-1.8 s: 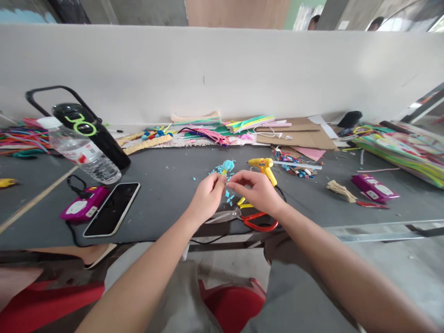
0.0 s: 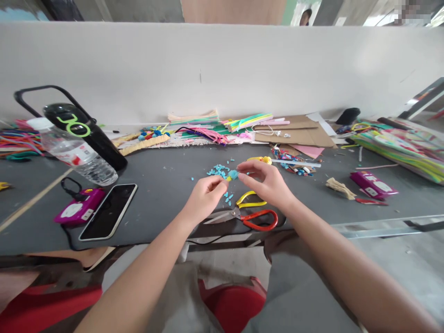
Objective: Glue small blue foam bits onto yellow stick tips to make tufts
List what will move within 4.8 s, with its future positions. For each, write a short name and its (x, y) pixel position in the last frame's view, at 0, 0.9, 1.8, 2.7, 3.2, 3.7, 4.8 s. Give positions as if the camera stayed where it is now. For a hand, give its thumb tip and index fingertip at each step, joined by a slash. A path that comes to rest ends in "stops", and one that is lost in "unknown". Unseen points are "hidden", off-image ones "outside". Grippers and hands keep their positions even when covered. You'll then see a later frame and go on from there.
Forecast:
right hand: (239, 176)/(238, 170) (240, 180)/(239, 180) (240, 177)/(233, 175) (240, 179)/(233, 177) (240, 178)/(234, 176) (238, 178)/(234, 177) (241, 176)/(239, 176)

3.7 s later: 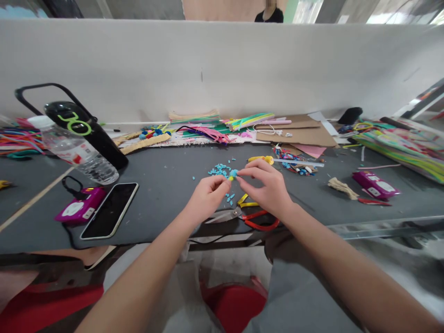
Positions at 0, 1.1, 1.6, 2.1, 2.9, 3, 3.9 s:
yellow stick with blue foam tuft: (232, 177) (230, 178) (219, 168) (219, 169) (215, 172) stops
yellow hot glue gun: (265, 160) (265, 160) (265, 160) (264, 164) (252, 177) stops
left hand: (233, 182)/(225, 195) (231, 184)/(222, 196) (218, 173)/(216, 183) (216, 172)/(216, 181) (216, 174)/(214, 182) stops
right hand: (240, 178)/(236, 176) (243, 175)/(240, 175) (251, 192)/(263, 197) (260, 172)/(269, 174) (243, 186)/(239, 183) (243, 185)/(240, 184) (247, 187)/(252, 192)

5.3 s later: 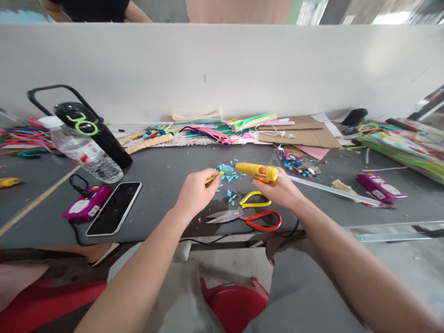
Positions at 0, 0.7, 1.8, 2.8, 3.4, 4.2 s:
yellow stick with blue foam tuft: (221, 173) (209, 166) (202, 166) (224, 181) (226, 182) (222, 180)
left hand: (221, 177)/(221, 181) (208, 170)/(209, 172) (202, 170)/(204, 173) (223, 187)/(224, 197) (226, 188)/(225, 202) (223, 188)/(224, 194)
right hand: (254, 181)/(252, 183) (262, 181)/(274, 179) (223, 181)/(220, 182) (225, 191)/(228, 194) (228, 194)/(230, 198) (229, 191)/(233, 195)

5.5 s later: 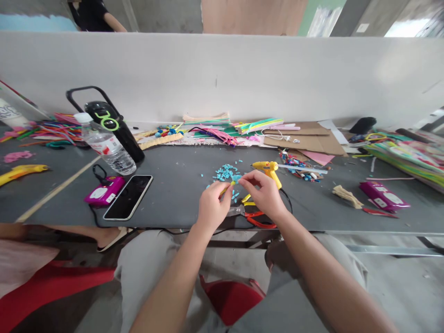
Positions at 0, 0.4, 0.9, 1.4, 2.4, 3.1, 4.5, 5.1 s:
yellow stick with blue foam tuft: (233, 182) (234, 183) (231, 182) (232, 182) (229, 181) (224, 177) (219, 178) (219, 177)
yellow hot glue gun: (268, 169) (268, 169) (268, 169) (268, 169) (268, 169) hidden (252, 180) (251, 180)
left hand: (233, 188)/(234, 192) (233, 188)/(234, 192) (231, 187)/(232, 189) (232, 187)/(234, 189) (230, 185)/(231, 188) (223, 182)/(226, 188) (220, 181)/(219, 191) (220, 181)/(219, 191)

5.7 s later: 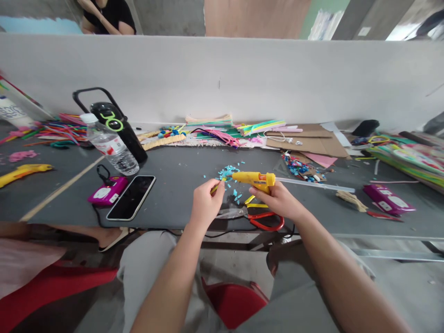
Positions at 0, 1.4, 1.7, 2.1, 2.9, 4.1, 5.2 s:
yellow stick with blue foam tuft: (223, 179) (208, 172) (206, 172) (207, 170) (210, 170) (207, 170) (214, 172)
yellow hot glue gun: (256, 179) (278, 169) stops
left hand: (224, 183)/(223, 193) (209, 177)/(210, 182) (207, 176)/(209, 180) (209, 176)/(210, 180) (210, 176)/(212, 181) (209, 175)/(210, 181) (214, 176)/(216, 182)
right hand: (251, 190)/(251, 192) (273, 178)/(286, 182) (274, 186)/(292, 195) (241, 182)/(238, 181) (237, 173)/(236, 171) (235, 168)/(233, 167) (241, 170)/(237, 172)

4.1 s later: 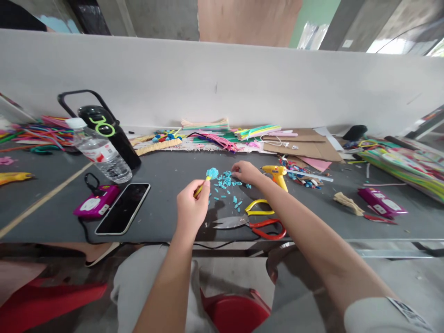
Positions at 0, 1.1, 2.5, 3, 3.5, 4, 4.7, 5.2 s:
yellow stick with blue foam tuft: (208, 179) (214, 180) (231, 185) (234, 189) (235, 190) stops
left hand: (210, 184)/(211, 190) (215, 185)/(217, 191) (233, 190)/(231, 203) (235, 194)/(233, 203) (235, 196)/(233, 205) stops
right hand: (234, 174)/(232, 173) (241, 176)/(237, 178) (239, 193)/(240, 197) (247, 188)/(246, 191) (245, 190)/(244, 192) (246, 188)/(245, 191) (247, 187)/(248, 190) (245, 192)/(243, 187)

